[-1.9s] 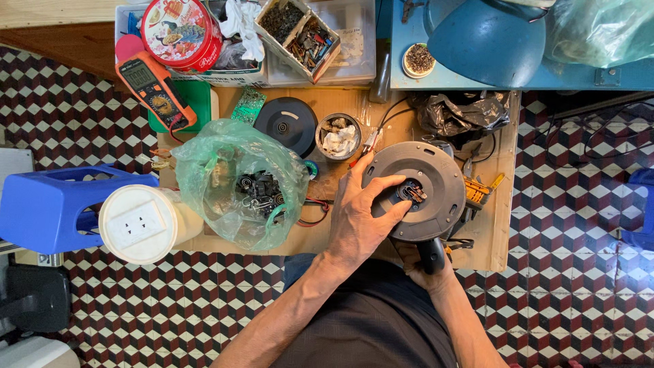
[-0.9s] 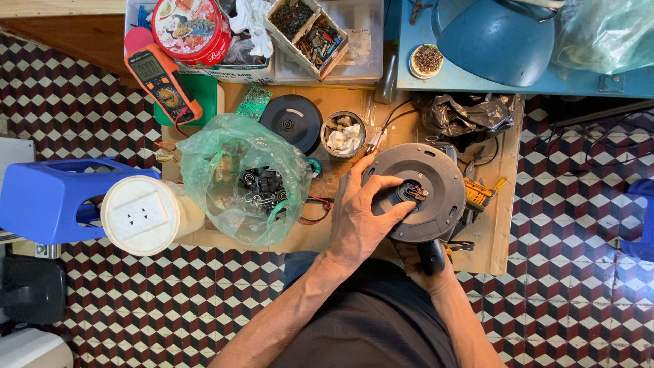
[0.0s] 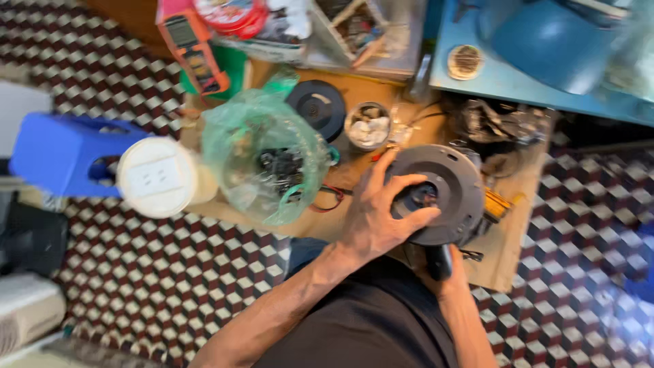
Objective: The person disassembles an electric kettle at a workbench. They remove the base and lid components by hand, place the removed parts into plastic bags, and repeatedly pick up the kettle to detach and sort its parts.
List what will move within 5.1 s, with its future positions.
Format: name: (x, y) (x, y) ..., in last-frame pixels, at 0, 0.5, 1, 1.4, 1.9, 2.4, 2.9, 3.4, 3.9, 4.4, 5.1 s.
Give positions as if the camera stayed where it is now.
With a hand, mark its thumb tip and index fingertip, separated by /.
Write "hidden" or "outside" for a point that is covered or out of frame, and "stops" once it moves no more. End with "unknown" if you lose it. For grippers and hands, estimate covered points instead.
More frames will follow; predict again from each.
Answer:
stainless steel electric kettle: (435, 197) (430, 204) (441, 201) (445, 205) (451, 212) (443, 211) (444, 217) (445, 220) (442, 220) (446, 220) (439, 212)
small round black connector: (423, 196) (348, 209) (291, 195) (259, 158) (260, 164) (252, 171) hidden hidden hidden hidden hidden
left hand: (429, 215)/(420, 180) (362, 211)/(355, 197) (276, 195)/(290, 185) (265, 159)/(259, 151) (266, 163)/(259, 156) (259, 167)/(253, 155) (271, 169)/(259, 154) (272, 163)/(259, 154) (264, 164)/(251, 155) (269, 156)/(260, 152) (265, 162)/(272, 162)
right hand: (444, 236)/(431, 235) (479, 223)/(458, 227) (497, 223)/(473, 224) (500, 229)/(476, 221) (509, 233)/(479, 223) (498, 228)/(474, 223) (498, 228)/(469, 221) (500, 234)/(469, 224) (496, 236)/(472, 228) (502, 233)/(472, 225) (491, 216)/(461, 213)

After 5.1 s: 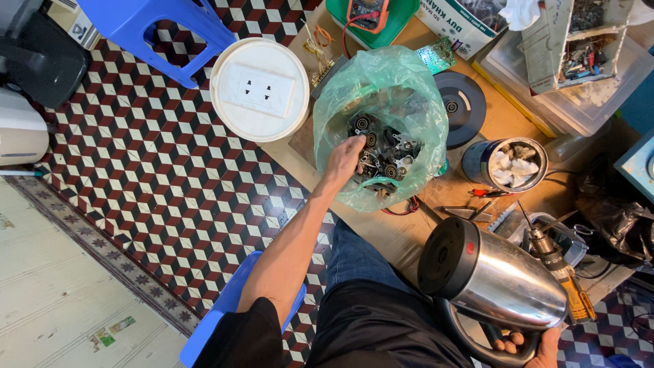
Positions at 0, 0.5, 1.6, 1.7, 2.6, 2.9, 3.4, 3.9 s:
stainless steel electric kettle: (493, 277) (489, 275) (491, 274) (492, 273) (473, 252) (468, 258) (449, 254) (457, 257)
green plastic bag of parts: (380, 127) (380, 127) (380, 127) (380, 127) (378, 131) (381, 134) (386, 144) (388, 140)
left hand: (363, 139)/(364, 141) (347, 138)/(357, 139) (374, 147)/(373, 133) (391, 152)/(386, 133) (404, 127)/(408, 125) (402, 126)/(413, 120) (429, 121)/(423, 106) (412, 107)/(418, 97)
right hand: (566, 322)/(526, 296) (559, 320)/(526, 298) (565, 319)/(527, 293) (565, 318)/(526, 293) (537, 287)/(518, 284) (538, 272)/(528, 267) (510, 266)/(548, 271) (421, 155)/(434, 139)

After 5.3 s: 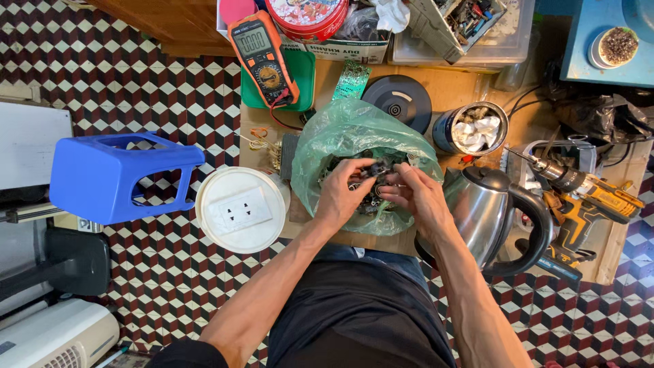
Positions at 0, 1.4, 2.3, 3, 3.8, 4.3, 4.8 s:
green plastic bag of parts: (365, 167) (365, 167) (365, 167) (365, 167) (372, 160) (376, 152) (376, 153)
black kettle thermostat coupler: (376, 171) (388, 180) (390, 182) (372, 172) (349, 211) (361, 214) (361, 210)
left hand: (371, 182)/(368, 162) (386, 197)/(381, 162) (392, 198)/(382, 165) (375, 175)/(374, 170) (349, 212)/(347, 192) (361, 216)/(359, 198) (361, 215)/(353, 194)
right hand: (405, 169)/(396, 165) (408, 195)/(405, 170) (409, 195)/(404, 172) (421, 182)/(414, 167) (417, 177)/(419, 171) (420, 153)/(434, 137) (428, 147)/(428, 133)

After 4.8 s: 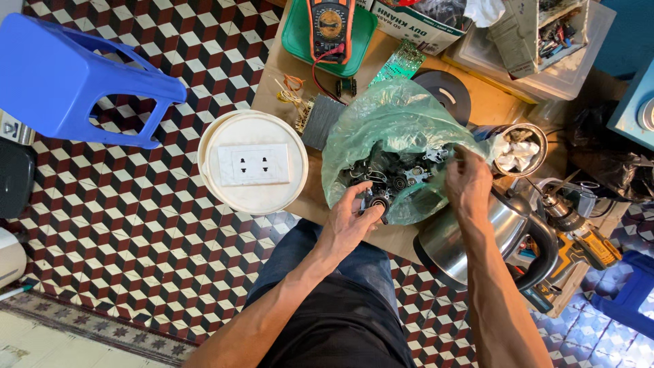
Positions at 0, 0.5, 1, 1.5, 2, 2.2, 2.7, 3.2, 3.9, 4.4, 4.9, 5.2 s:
black kettle thermostat coupler: (377, 203) (371, 196) (373, 198) (380, 192) (383, 189) (382, 190) (372, 208) (328, 206) (346, 206) (357, 204) (377, 217) (377, 208)
black kettle thermostat coupler: (446, 155) (430, 159) (420, 180) (426, 182) (417, 185) (415, 186) hidden hidden hidden hidden hidden hidden
black kettle thermostat coupler: hidden hidden hidden hidden hidden hidden hidden (347, 168) (396, 181) (402, 189) (460, 177) (472, 102)
left hand: (379, 208)/(371, 185) (373, 198)/(367, 172) (372, 190)/(377, 174) (368, 180)/(379, 169) (366, 172)/(384, 165) (366, 173)/(385, 166) (371, 189)/(371, 188) (323, 188)/(328, 183) (341, 185)/(345, 185) (356, 181)/(358, 181) (391, 189)/(383, 173) (415, 163)/(398, 124)
right hand: (451, 160)/(454, 146) (434, 161)/(438, 149) (439, 186)/(431, 169) (444, 188)/(436, 173) (435, 189)/(427, 176) (433, 190)/(425, 178) (389, 208)/(383, 197) (345, 178)/(355, 154) (414, 183)/(400, 173) (420, 193)/(408, 184) (479, 184)/(463, 174) (480, 105)/(478, 107)

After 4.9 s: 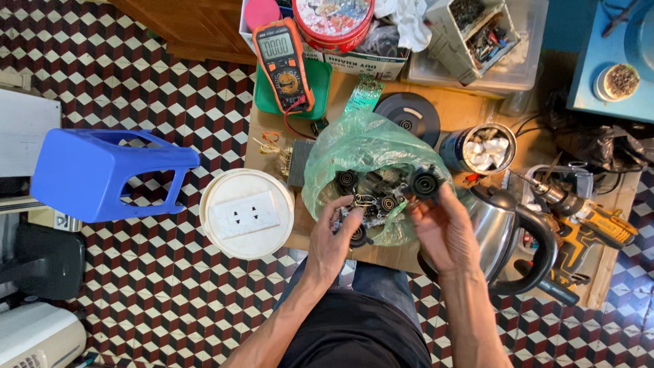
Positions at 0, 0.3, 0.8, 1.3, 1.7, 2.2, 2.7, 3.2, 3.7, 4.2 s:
black kettle thermostat coupler: (356, 235) (355, 227) (354, 215) (354, 203) (351, 195) (349, 199) (350, 191) (348, 211) (345, 165) (355, 200)
black kettle thermostat coupler: (424, 183) (426, 111) (406, 124) (407, 124) (418, 122) (411, 123) (409, 125) (379, 235) (412, 145) (403, 165)
left hand: (359, 208)/(355, 194) (387, 177)/(365, 146) (357, 212)/(341, 198) (355, 182)/(343, 168) (347, 171)/(351, 169) (342, 177)/(349, 178) (339, 171)/(350, 176) (341, 192)/(345, 194) (348, 150)/(330, 138) (360, 207)/(351, 194)
right hand: (441, 186)/(427, 179) (432, 112)/(434, 114) (401, 135)/(414, 110) (397, 134)/(418, 117) (410, 130)/(429, 111) (399, 132)/(418, 112) (398, 130)/(419, 112) (380, 222)/(378, 227) (418, 137)/(414, 132) (404, 153)/(403, 157)

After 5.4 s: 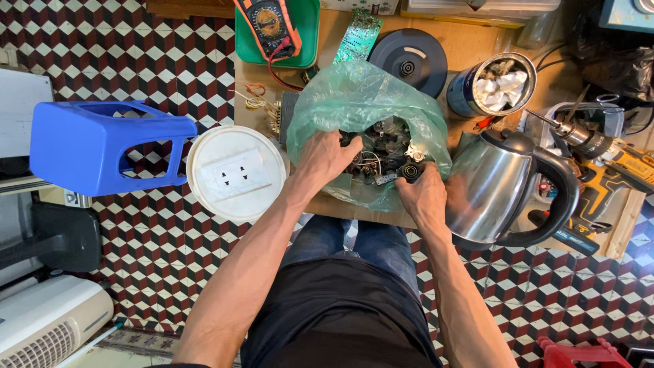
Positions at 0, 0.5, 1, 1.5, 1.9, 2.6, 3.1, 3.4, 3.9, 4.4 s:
black kettle thermostat coupler: (347, 139) (345, 128) (343, 128) (338, 135) (345, 175) (338, 170) (338, 151) (334, 137) (327, 138) (331, 165)
black kettle thermostat coupler: (411, 171) (405, 159) (404, 146) (406, 157) hidden hidden hidden hidden hidden hidden
left hand: (359, 141)/(345, 126) (358, 125)/(341, 103) (356, 129)/(336, 111) (352, 133)/(332, 120) (353, 182)/(345, 163) (347, 176)/(338, 153) (352, 148)/(337, 140) (351, 131)/(337, 118) (343, 129)/(332, 123) (344, 165)/(331, 143)
right hand: (399, 178)/(420, 169) (394, 162)/(408, 145) (409, 158)/(414, 137) (417, 168)/(411, 144) (417, 160)/(431, 136) (382, 175)/(401, 163) (389, 176)/(408, 161) (394, 174)/(414, 167) (413, 169)/(410, 170) (420, 151)/(423, 140)

